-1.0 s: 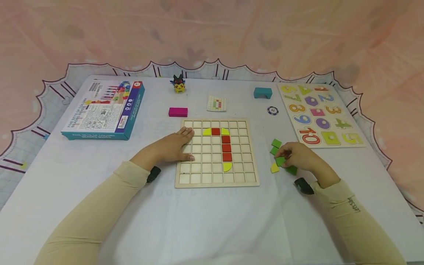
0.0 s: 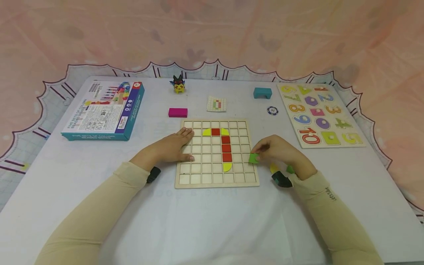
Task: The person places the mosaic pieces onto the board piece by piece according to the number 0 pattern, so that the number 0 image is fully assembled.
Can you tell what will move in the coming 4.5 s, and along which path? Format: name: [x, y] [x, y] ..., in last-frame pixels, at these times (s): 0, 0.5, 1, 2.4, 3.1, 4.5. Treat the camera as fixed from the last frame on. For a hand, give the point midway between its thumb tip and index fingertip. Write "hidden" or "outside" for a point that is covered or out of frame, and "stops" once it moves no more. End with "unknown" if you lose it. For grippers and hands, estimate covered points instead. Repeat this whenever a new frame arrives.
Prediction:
green square tile: [254, 158] [227, 163] [218, 166] stops
yellow quarter-circle tile: [274, 169] [274, 169] [274, 169] [274, 169] [272, 167] [219, 165]
right hand: [250, 156] [222, 161] [213, 164] [265, 163] [265, 168] [213, 163]

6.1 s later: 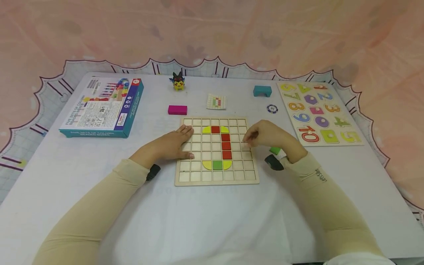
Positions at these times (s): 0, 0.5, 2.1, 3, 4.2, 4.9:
green square tile: [292, 167] [292, 167] [286, 164] [242, 153] [206, 137] [206, 137]
right hand: [242, 143] [278, 155] [278, 165] [236, 149] [198, 136] [220, 131]

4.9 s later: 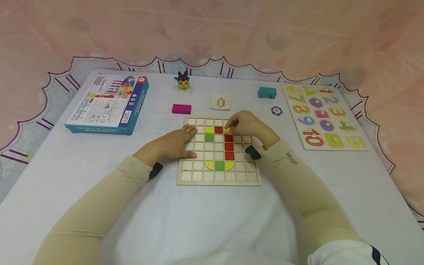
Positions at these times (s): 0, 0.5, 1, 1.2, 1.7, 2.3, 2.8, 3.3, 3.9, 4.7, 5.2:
green square tile: [279, 144] [279, 144] [278, 144] [277, 144] [265, 142] [220, 144] [210, 146] stops
right hand: [224, 131] [266, 138] [272, 144] [271, 144] [260, 139] [216, 141] [204, 144] [209, 142] [247, 142] [271, 153] [270, 151]

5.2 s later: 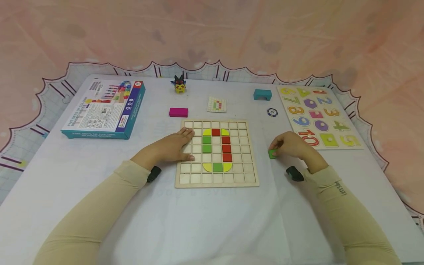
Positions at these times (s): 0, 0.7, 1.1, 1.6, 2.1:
green square tile: [272, 153] [234, 147] [213, 154] [207, 157] [207, 158]
right hand: [267, 152] [228, 144] [207, 151] [201, 155] [201, 156]

